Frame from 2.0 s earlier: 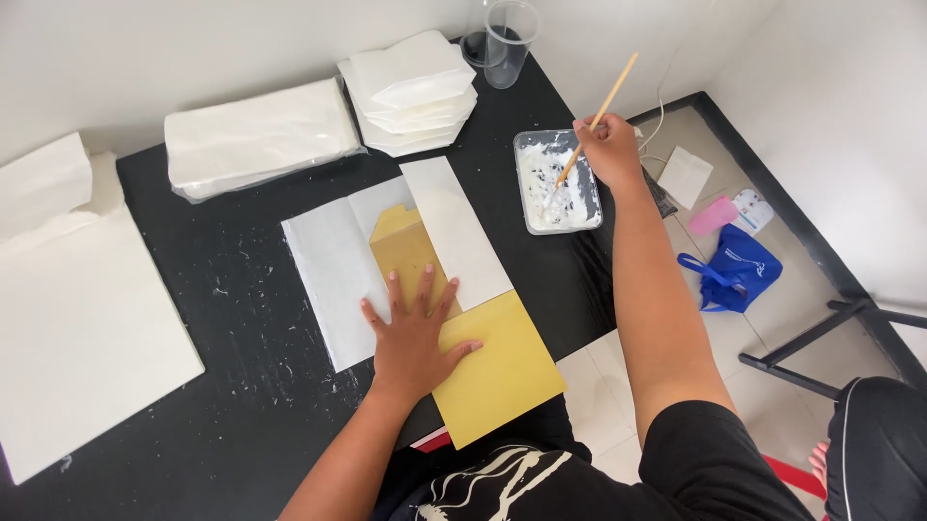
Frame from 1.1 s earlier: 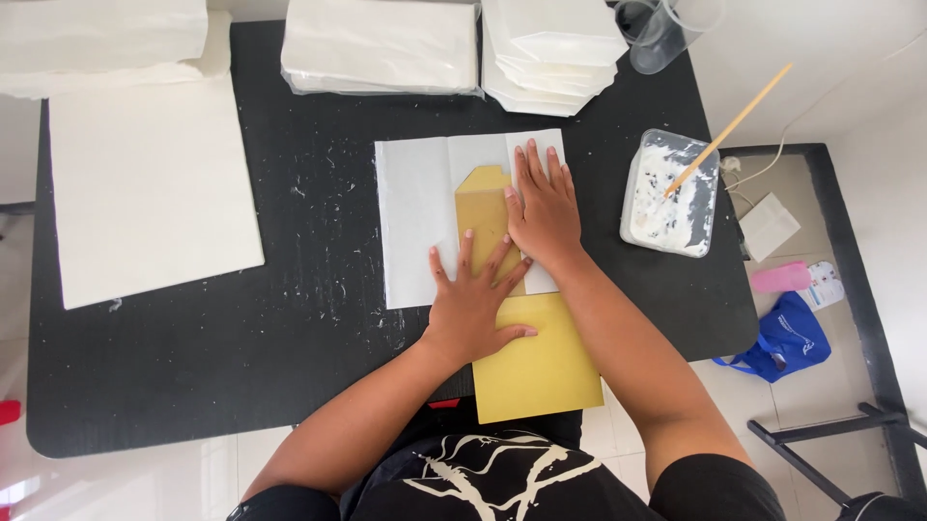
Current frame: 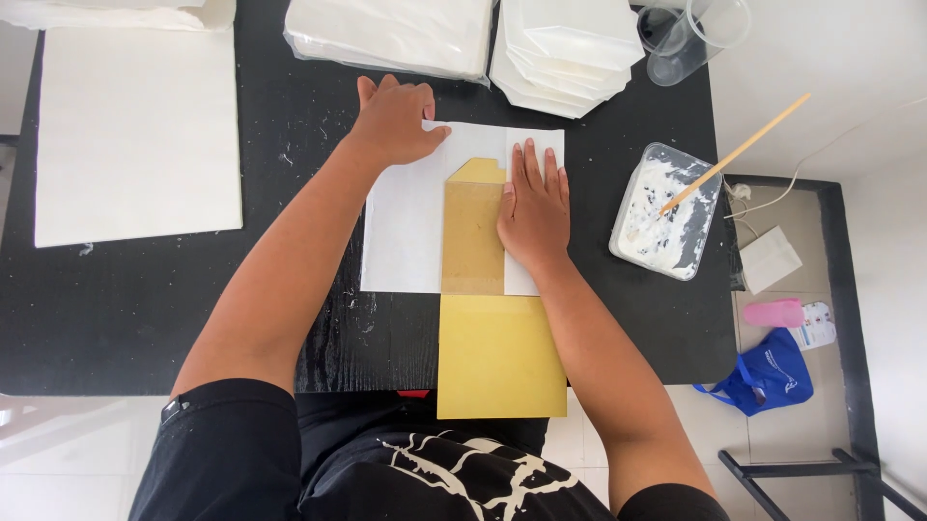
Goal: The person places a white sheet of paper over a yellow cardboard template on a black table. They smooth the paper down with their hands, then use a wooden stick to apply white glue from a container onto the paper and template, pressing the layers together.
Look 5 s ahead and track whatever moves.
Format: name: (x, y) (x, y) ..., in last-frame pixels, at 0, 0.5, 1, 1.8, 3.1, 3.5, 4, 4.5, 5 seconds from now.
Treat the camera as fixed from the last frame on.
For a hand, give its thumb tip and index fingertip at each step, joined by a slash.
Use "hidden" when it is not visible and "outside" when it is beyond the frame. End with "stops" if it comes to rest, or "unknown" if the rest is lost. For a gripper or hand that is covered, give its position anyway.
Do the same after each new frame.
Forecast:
white paper sheet: (442, 205) (443, 202) (448, 204) (486, 208) (502, 208) (502, 204) (502, 216) (503, 202) (472, 218)
yellow cardboard template: (500, 318) (500, 318) (500, 318) (500, 318) (500, 318) (500, 318) (500, 318) (495, 319) (475, 339)
left hand: (446, 128)/(425, 124) (407, 135)/(403, 110) (411, 215)/(360, 152) (453, 298)/(409, 230) (504, 321)/(509, 290) (520, 306)/(520, 256) (527, 188)/(526, 148) (524, 265)/(527, 205) (470, 367)/(480, 309)
right hand: (511, 188)/(517, 147) (517, 194)/(518, 150) (512, 188)/(518, 152) (528, 201)/(525, 148) (538, 197)/(533, 143) (535, 194)/(532, 143) (538, 168)/(535, 142) (550, 166)/(545, 141) (501, 190)/(511, 150)

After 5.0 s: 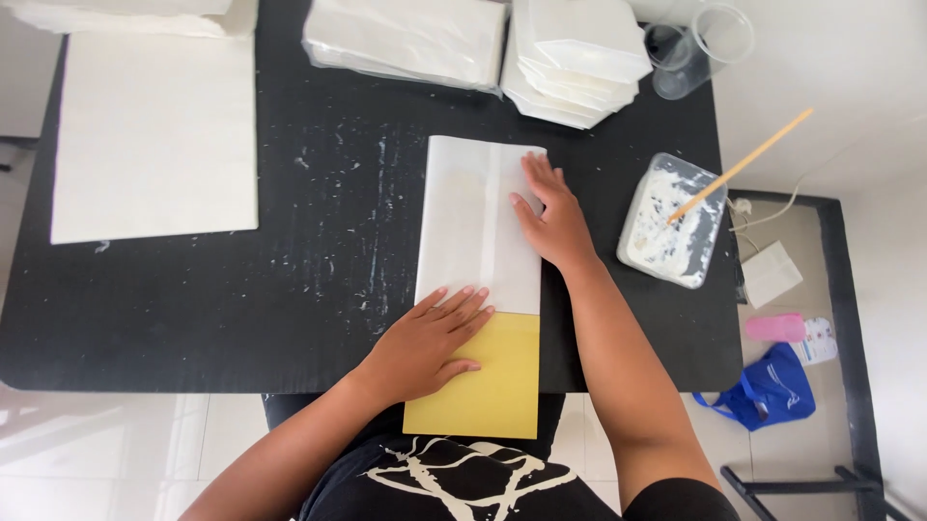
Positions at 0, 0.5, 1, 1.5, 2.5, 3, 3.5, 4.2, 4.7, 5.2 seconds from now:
white paper sheet: (482, 224) (487, 189) (486, 182) (468, 204) (448, 242) (463, 252) (468, 212) (472, 193) (469, 217) (448, 219)
yellow cardboard template: (485, 343) (474, 294) (470, 286) (444, 315) (443, 370) (467, 382) (460, 385) (476, 372) (466, 387) (439, 348)
left hand: (481, 370)/(492, 313) (505, 194)/(509, 158) (505, 178)/(493, 138) (496, 186)/(482, 143) (439, 374)/(440, 345) (431, 359)/(434, 328) (348, 156)/(361, 163) (430, 289)/(426, 272) (424, 357)/(419, 331) (406, 323)/(384, 268)
right hand: (513, 197)/(524, 158) (519, 195)/(540, 158) (513, 206)/(537, 165) (497, 239)/(511, 191) (523, 363)/(563, 409) (520, 403)/(529, 369) (541, 397)/(552, 351) (541, 409)/(553, 363) (530, 421)/(545, 376) (486, 371)/(505, 337)

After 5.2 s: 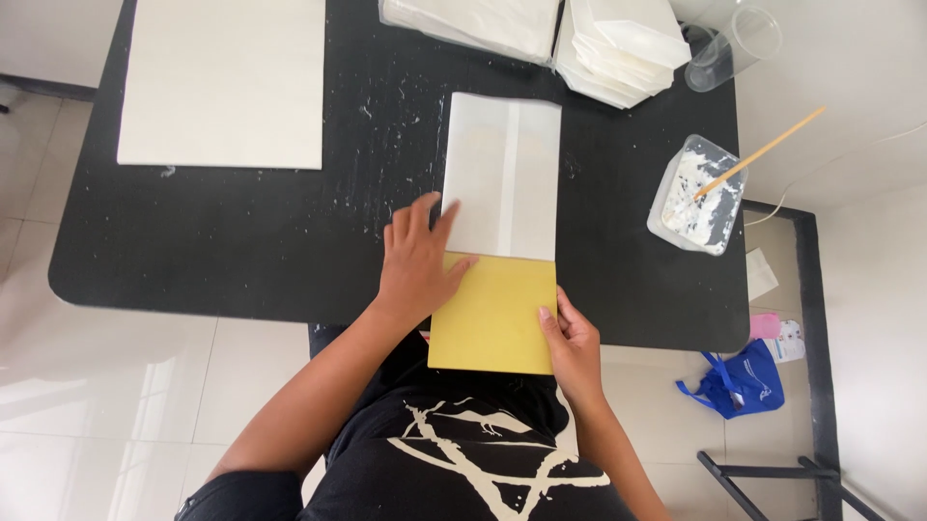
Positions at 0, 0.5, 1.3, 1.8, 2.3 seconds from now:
left hand: (471, 259)/(454, 206) (487, 207)/(483, 159) (510, 221)/(518, 181) (509, 224)/(515, 181) (486, 158)/(469, 119)
right hand: (540, 308)/(553, 283) (552, 266)/(554, 245) (544, 227)/(536, 197) (541, 226)/(536, 193) (539, 165)/(545, 152)

